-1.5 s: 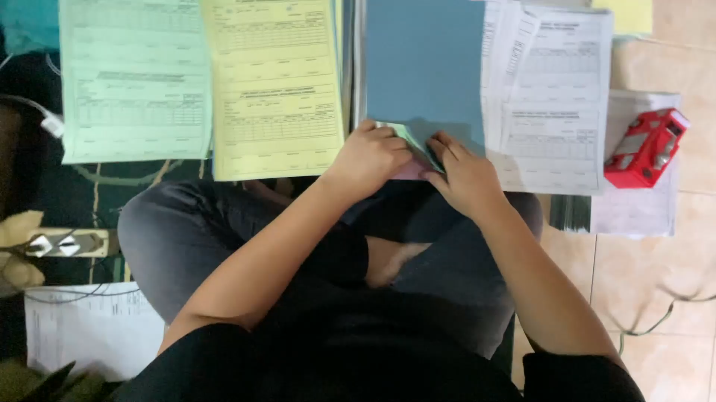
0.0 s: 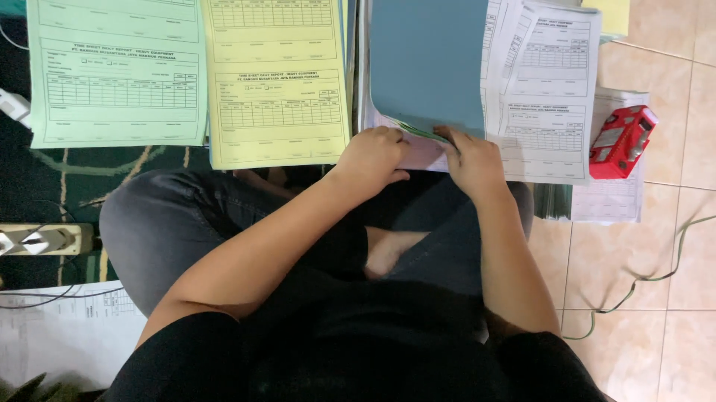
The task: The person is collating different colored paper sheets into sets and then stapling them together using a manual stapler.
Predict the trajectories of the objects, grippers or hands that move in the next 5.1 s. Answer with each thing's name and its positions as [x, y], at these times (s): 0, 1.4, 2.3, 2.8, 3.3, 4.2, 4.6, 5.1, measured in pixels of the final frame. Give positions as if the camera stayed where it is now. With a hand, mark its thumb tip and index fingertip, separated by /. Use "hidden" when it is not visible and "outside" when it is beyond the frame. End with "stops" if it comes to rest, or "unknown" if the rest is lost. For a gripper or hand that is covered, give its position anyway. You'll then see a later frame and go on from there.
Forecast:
stack of collated sheets with blue cover: [434, 61] [435, 69] [463, 104] [518, 68] [309, 45] [312, 55] outside [148, 9]
left hand: [403, 178]/[398, 150] [411, 140]/[403, 146] [463, 234]/[454, 256] [287, 184]/[284, 165] [280, 162]/[281, 166] [275, 142]/[271, 155] [165, 106]/[136, 68] [107, 125]/[106, 112]
right hand: [445, 144]/[444, 136] [445, 164]/[443, 147] [469, 162]/[467, 145] [516, 117]/[525, 105] [353, 131]/[335, 119] [335, 154]/[337, 128] [408, 43]/[430, 28] [177, 90]/[176, 88]

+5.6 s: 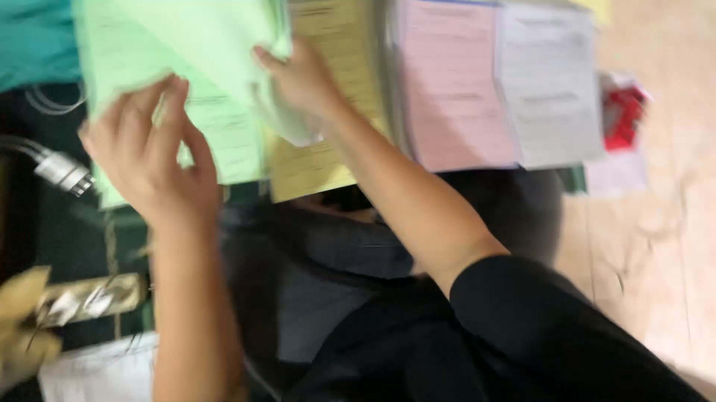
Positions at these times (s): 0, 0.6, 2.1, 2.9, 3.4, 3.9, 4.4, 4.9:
stack of collated sheets with blue cover: [224, 45] [596, 90] [451, 70] [362, 24] [332, 59] [333, 57] outside [193, 49]
left hand: [201, 126]/[212, 105] [530, 186]/[521, 170] [430, 162]/[418, 167] [330, 190]/[319, 161] [328, 184]/[320, 164] [330, 160]/[331, 145] [162, 151]/[139, 123] [173, 162]/[151, 141]
right hand: [267, 57]/[288, 51] [615, 126]/[601, 108] [474, 148]/[463, 135] [404, 103]/[381, 82] [374, 146]/[358, 132] [357, 164]/[363, 128] outside [224, 120]/[227, 120]

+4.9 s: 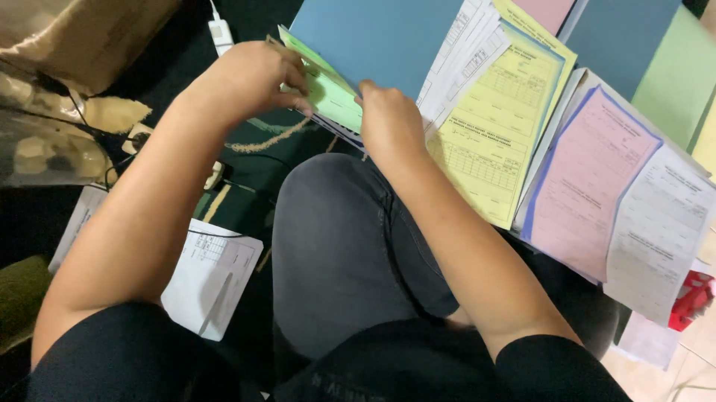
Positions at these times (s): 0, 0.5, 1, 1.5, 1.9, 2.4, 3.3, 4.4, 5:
stack of collated sheets with blue cover: [386, 47] [384, 46] [384, 54] [376, 65] [399, 66] [505, 150] [645, 262] [567, 193] [572, 198]
left hand: [307, 114]/[300, 89] [305, 113]/[301, 86] [306, 110]/[300, 84] [292, 103]/[289, 101] [374, 117]/[388, 109] [590, 325]/[596, 321] [637, 314]/[629, 308] [507, 272]/[503, 252] [506, 258]/[502, 259]
right hand: [367, 108]/[370, 109] [363, 111]/[369, 111] [364, 114]/[367, 114] [356, 120]/[361, 121] [387, 114]/[390, 115] unknown

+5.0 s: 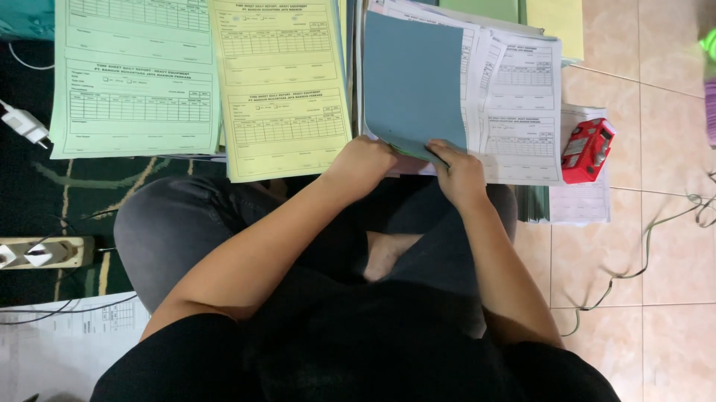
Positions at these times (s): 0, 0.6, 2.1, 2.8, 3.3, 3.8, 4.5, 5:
stack of collated sheets with blue cover: [420, 80] [419, 81] [271, 48] [316, 41] outside outside outside [208, 30]
left hand: [385, 164]/[381, 166] [392, 148]/[387, 149] [265, 141]/[268, 138] [246, 97]/[232, 75] [280, 56]/[256, 46] [148, 98]/[121, 67] [99, 89]/[106, 86] [200, 85]/[203, 52]
right hand: [435, 161]/[427, 147] [435, 164]/[439, 153] [304, 142]/[307, 125] [360, 107]/[373, 112] [522, 51]/[535, 38] outside [165, 69]/[176, 72] [249, 31]/[257, 33]

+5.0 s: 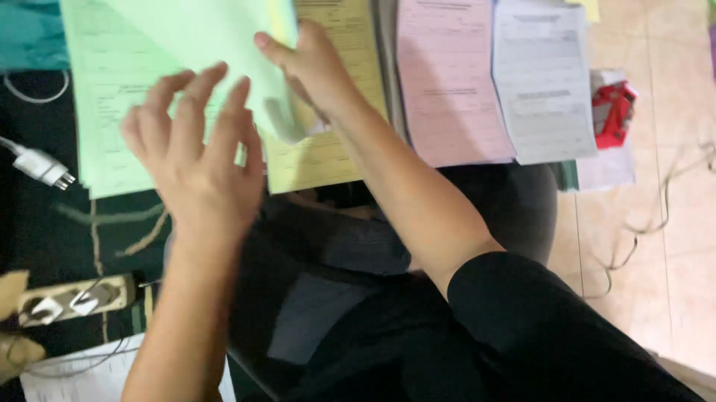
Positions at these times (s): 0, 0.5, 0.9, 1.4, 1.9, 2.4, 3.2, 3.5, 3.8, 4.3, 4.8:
stack of collated sheets with blue cover: [218, 45] [582, 79] [518, 83] [541, 85] [592, 65] [444, 60] [499, 27] outside [293, 33] outside [168, 17]
left hand: [239, 112]/[244, 80] [511, 177]/[497, 167] [499, 164]/[486, 160] [539, 137]/[531, 149] [423, 160]/[409, 137] [415, 158]/[404, 155] [312, 153]/[291, 118] [293, 159]/[281, 146] [281, 117]/[276, 138] [144, 132]/[121, 97] [136, 136]/[118, 112]
right hand: [261, 40]/[266, 40] [619, 86]/[632, 56] [543, 155]/[529, 139] [536, 159]/[531, 142] [604, 92]/[605, 69] [468, 137]/[455, 126] [527, 76]/[535, 69] [352, 86]/[346, 74] [309, 150]/[321, 114] outside [205, 88]/[207, 89]

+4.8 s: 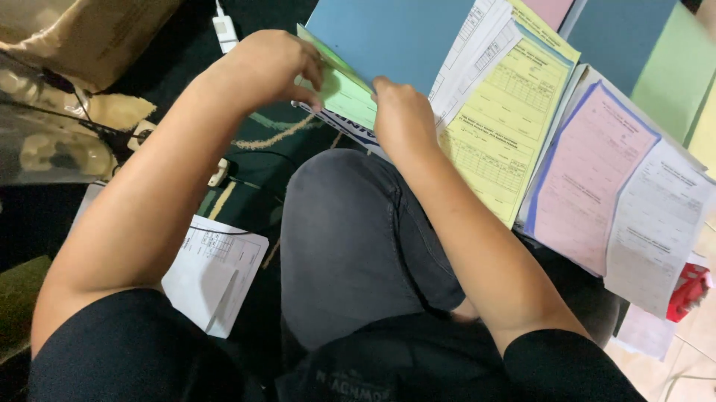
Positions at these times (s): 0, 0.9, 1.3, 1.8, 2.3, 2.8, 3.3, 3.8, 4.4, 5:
stack of collated sheets with blue cover: [397, 45] [530, 139] [652, 265] [650, 247] [595, 186] [589, 166] [489, 117] [566, 105] [398, 44] [454, 108]
left hand: [312, 107]/[313, 84] [552, 244]/[574, 235] [569, 323]/[567, 308] [648, 303]/[641, 301] [513, 258]/[507, 249] [478, 202]/[478, 189] [422, 192]/[420, 187] [354, 113]/[355, 87] [317, 120]/[315, 100] [482, 184]/[490, 181]
right hand: [383, 101]/[383, 103] [633, 175]/[659, 161] [670, 300]/[658, 278] [607, 309]/[609, 286] [587, 250]/[575, 234] [605, 230]/[611, 237] [474, 195]/[470, 183] [590, 150]/[606, 150] [381, 92]/[378, 81] [505, 105]/[540, 90]

